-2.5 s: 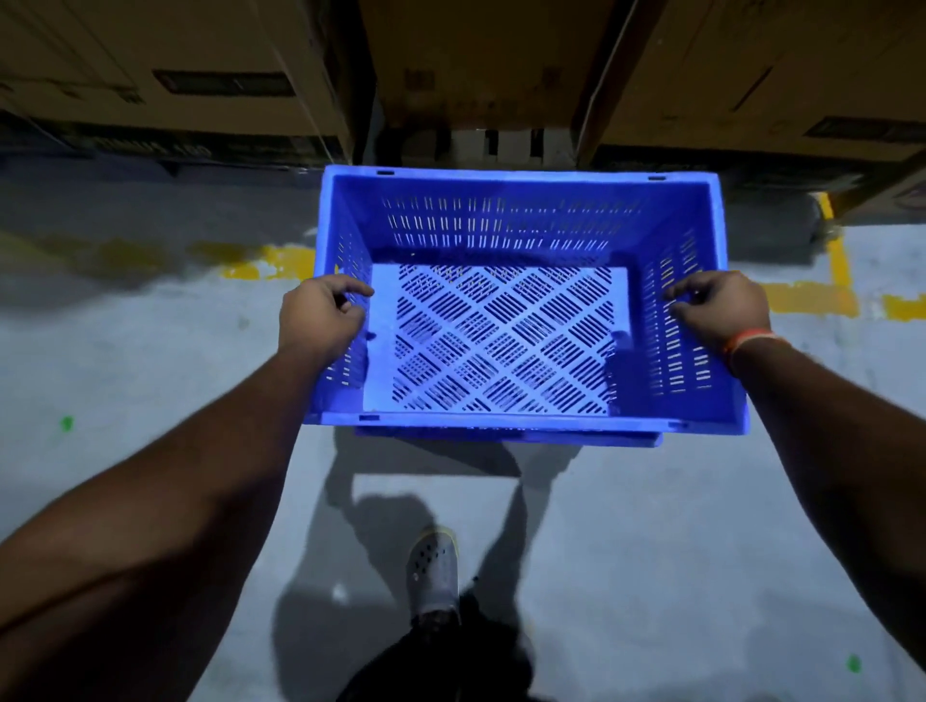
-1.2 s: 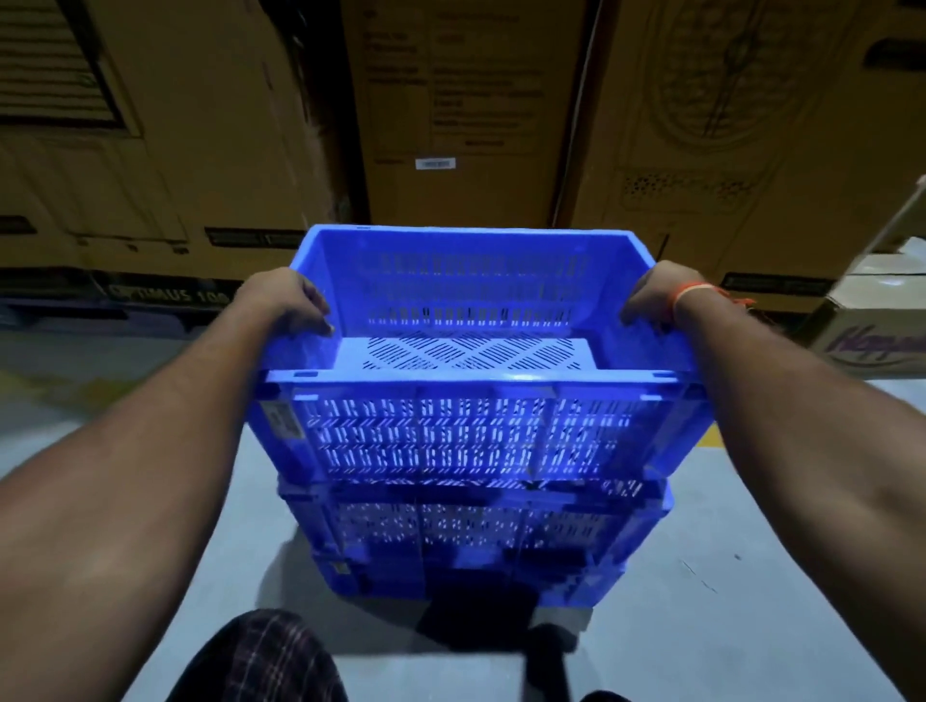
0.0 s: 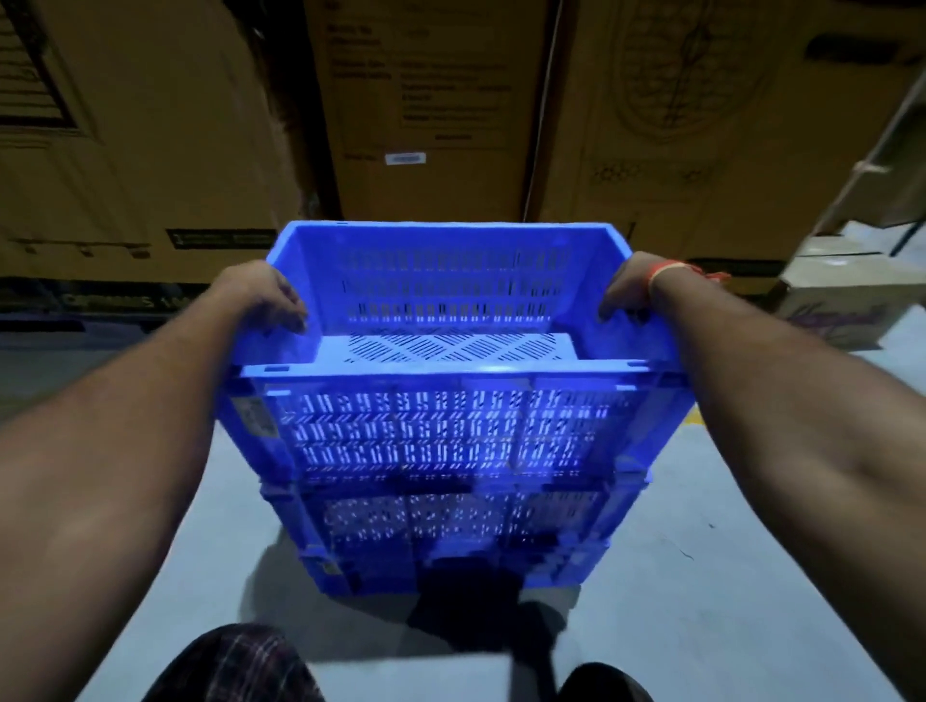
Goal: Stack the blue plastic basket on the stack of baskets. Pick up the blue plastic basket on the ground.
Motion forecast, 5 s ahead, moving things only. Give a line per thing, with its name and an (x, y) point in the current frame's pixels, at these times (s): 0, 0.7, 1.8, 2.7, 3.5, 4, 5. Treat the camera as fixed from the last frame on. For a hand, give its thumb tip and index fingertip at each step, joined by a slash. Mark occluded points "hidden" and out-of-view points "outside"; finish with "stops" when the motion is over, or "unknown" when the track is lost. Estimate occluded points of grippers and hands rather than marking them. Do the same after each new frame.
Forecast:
blue plastic basket: (451, 352) (449, 361) (460, 357) (462, 339) stops
left hand: (296, 329)/(295, 318) (306, 342)/(299, 330) (309, 341)/(300, 329) (311, 330)/(297, 321) outside unknown
right hand: (601, 323)/(617, 321) (599, 327)/(615, 319) (604, 323)/(618, 318) (607, 311)/(615, 299) unknown

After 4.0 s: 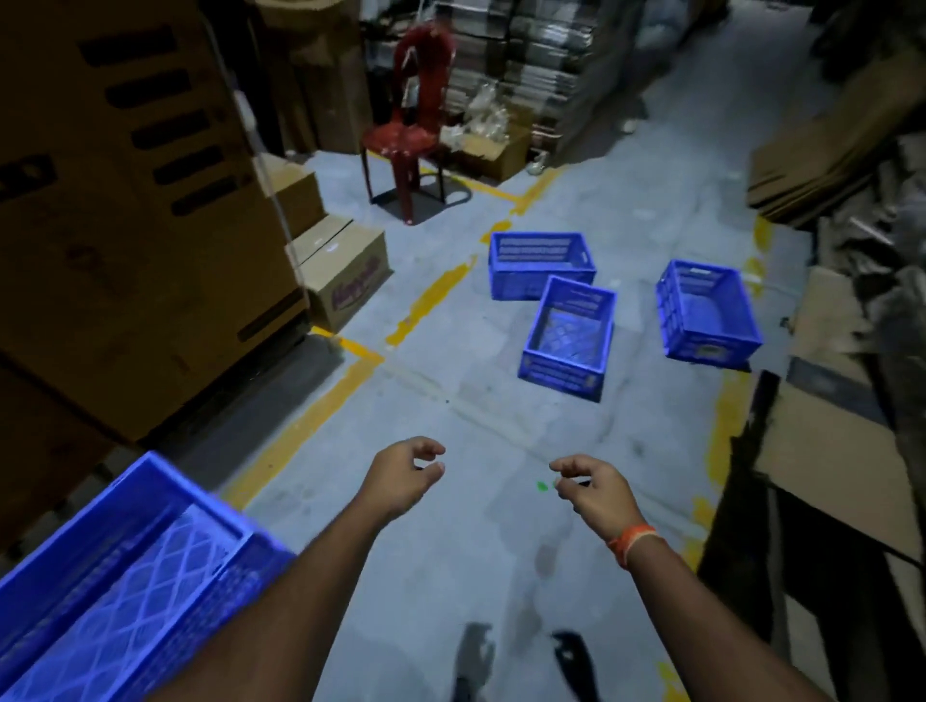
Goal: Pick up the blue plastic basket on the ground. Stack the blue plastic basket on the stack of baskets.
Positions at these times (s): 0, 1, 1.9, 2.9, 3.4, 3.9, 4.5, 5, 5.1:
blue plastic basket: (570, 334) (570, 334) (570, 334) (571, 331) (570, 338) (585, 305) (558, 277) (502, 354) (489, 377)
left hand: (442, 468)/(445, 456) (639, 274)/(640, 271) (587, 260)/(579, 260) (585, 337)/(576, 343) (573, 353)/(567, 351) (591, 318)/(583, 314) (588, 288)/(575, 291) (564, 372)/(553, 384) (562, 403)/(553, 416)
right hand: (556, 485)/(548, 473) (706, 305)/(700, 294) (639, 231)/(631, 234) (596, 283)/(589, 285) (585, 291)/(580, 291) (596, 247)/(590, 247) (570, 201)/(566, 198) (484, 262)/(477, 264) (466, 278)/(462, 279)

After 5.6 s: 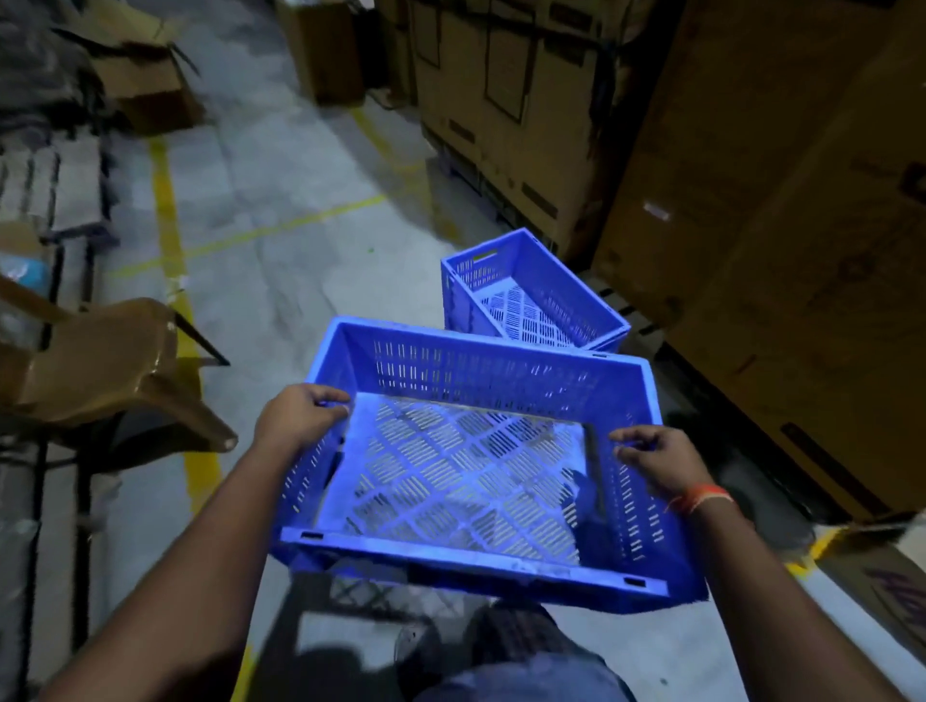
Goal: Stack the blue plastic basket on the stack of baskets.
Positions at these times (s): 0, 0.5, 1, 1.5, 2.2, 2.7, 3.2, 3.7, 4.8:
blue plastic basket: (485, 463) (460, 301) (468, 247) (506, 237) (534, 237) (541, 241) (532, 243) (536, 244) (525, 246)
left hand: (347, 413)/(345, 403) (361, 250)/(365, 244) (414, 196)/(418, 193) (485, 183)/(493, 183) (495, 202)/(503, 201) (494, 207)/(504, 206) (485, 211)/(492, 213) stops
right hand: (620, 458)/(615, 446) (567, 308)/(564, 301) (549, 287)/(549, 278) (554, 298)/(559, 286) (594, 288)/(592, 284) (601, 290)/(600, 291) (598, 292)/(596, 291) (595, 297)/(594, 297) (589, 299)/(595, 295)

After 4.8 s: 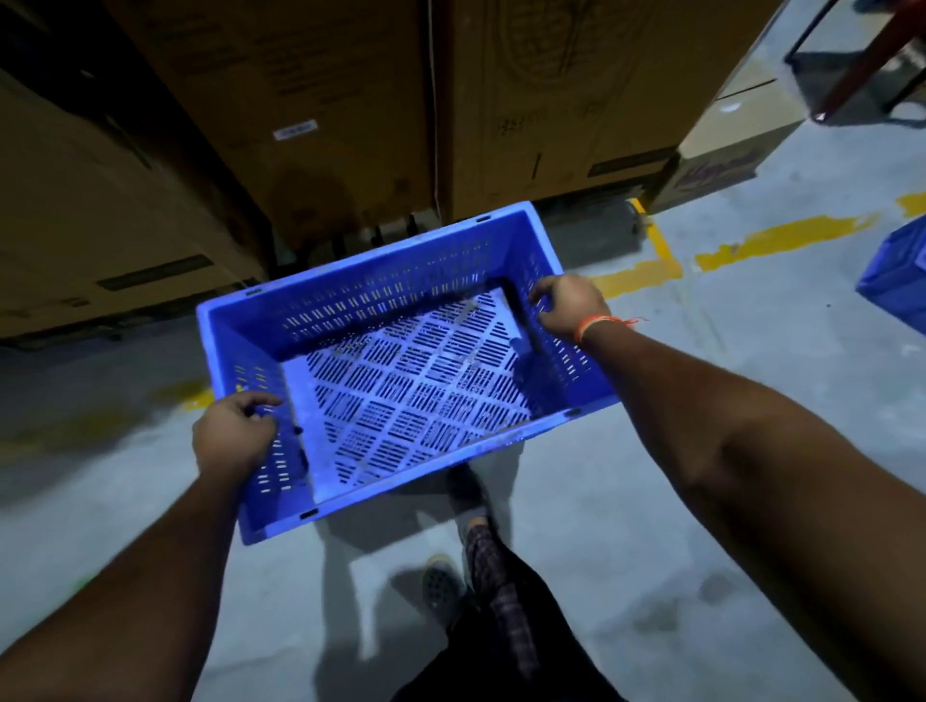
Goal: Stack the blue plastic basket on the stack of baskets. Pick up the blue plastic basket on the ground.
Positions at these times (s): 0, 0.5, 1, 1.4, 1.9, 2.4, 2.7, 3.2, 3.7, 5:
blue plastic basket: (405, 376) (410, 369) (410, 376) (414, 378) (417, 373) (418, 374) (414, 371) (412, 372) (401, 400) hidden
left hand: (268, 420)/(274, 404) (265, 421)/(274, 401) (275, 433)/(274, 398) (265, 439)/(272, 404) (263, 437)/(272, 405) (263, 437)/(273, 408) (261, 439)/(273, 410) (265, 437)/(273, 407) (368, 461)/(359, 428) outside
right hand: (546, 317)/(532, 304) (556, 332)/(539, 312) (562, 338)/(541, 325) (557, 334)/(541, 320) (555, 333)/(539, 317) (557, 334)/(541, 322) (555, 337)/(541, 324) (554, 335)/(537, 319) (592, 439)/(590, 394) outside

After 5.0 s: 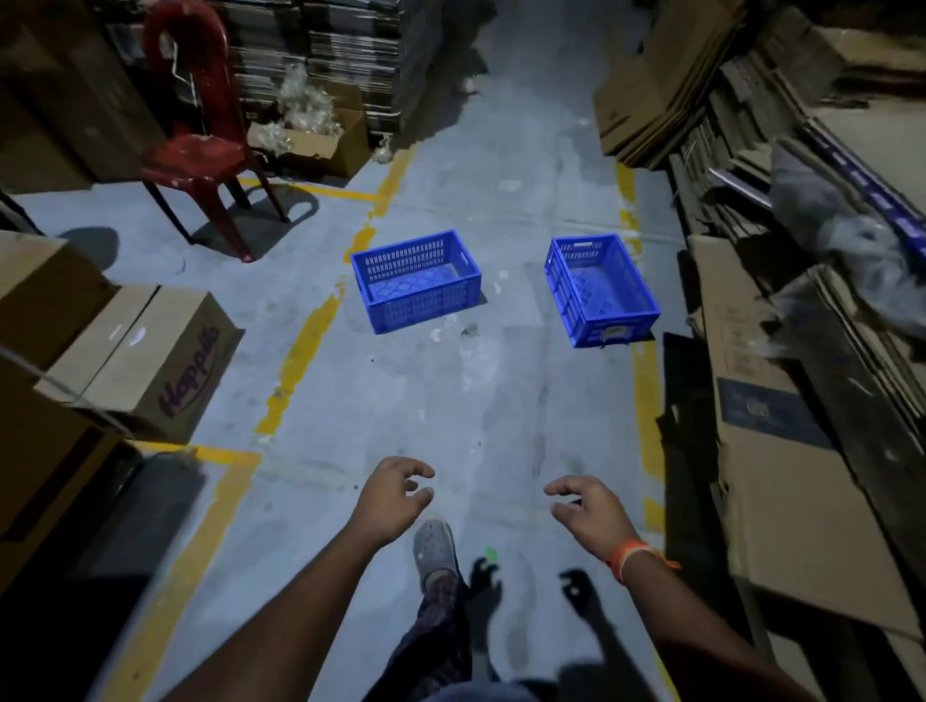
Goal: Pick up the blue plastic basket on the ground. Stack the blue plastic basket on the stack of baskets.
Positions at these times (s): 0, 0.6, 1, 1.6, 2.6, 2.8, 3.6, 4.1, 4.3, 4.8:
blue plastic basket: (417, 279) (417, 279) (417, 279) (417, 279) (426, 274) (422, 248) (390, 218) (394, 291) (410, 344) (433, 525)
left hand: (429, 489)/(433, 477) (408, 289)/(410, 285) (398, 222)/(400, 220) (385, 235)/(382, 240) (371, 268)/(373, 264) (365, 239)/(364, 236) (357, 220)/(351, 226) (427, 331)/(421, 339) (481, 395)/(476, 408) (592, 608)/(593, 630)
right hand: (557, 512)/(545, 498) (531, 305)/(523, 299) (505, 229)/(497, 224) (463, 235)/(459, 231) (466, 249)/(460, 246) (462, 217)/(456, 214) (408, 151)/(403, 154) (375, 206)/(371, 210) (368, 254)/(364, 258) (335, 443)/(336, 446)

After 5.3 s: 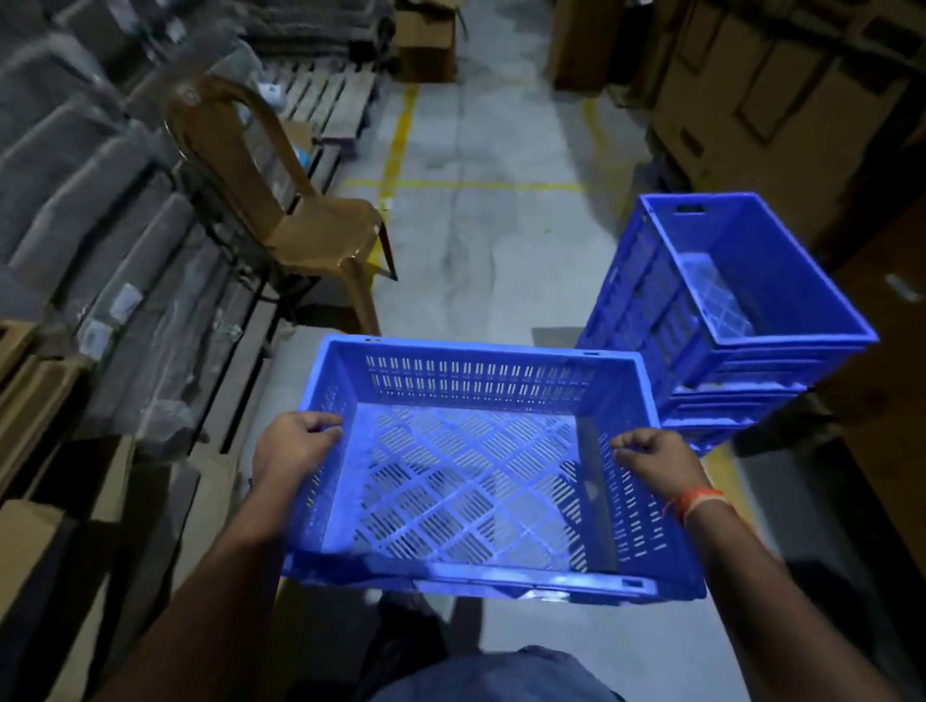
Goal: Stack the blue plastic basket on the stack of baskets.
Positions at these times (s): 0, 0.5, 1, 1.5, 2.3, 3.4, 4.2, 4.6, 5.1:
blue plastic basket: (489, 466) (437, 290) (492, 225) (550, 187) (756, 183) (778, 192) (781, 196) (777, 202) (775, 193)
left hand: (341, 431)/(339, 425) (343, 261)/(344, 260) (434, 189)/(434, 189) (549, 111)/(552, 114) (739, 112)/(742, 113) (733, 142)/(741, 146) (738, 134)/(741, 141) (743, 130)/(746, 138) (734, 142)/(735, 143)
right hand: (616, 459)/(616, 456) (549, 329)/(550, 325) (574, 280)/(573, 278) (619, 253)/(614, 251) (869, 225)/(865, 229) (865, 254)/(864, 260) (859, 256)/(860, 259) (853, 263)/(858, 263) (858, 252)/(860, 263)

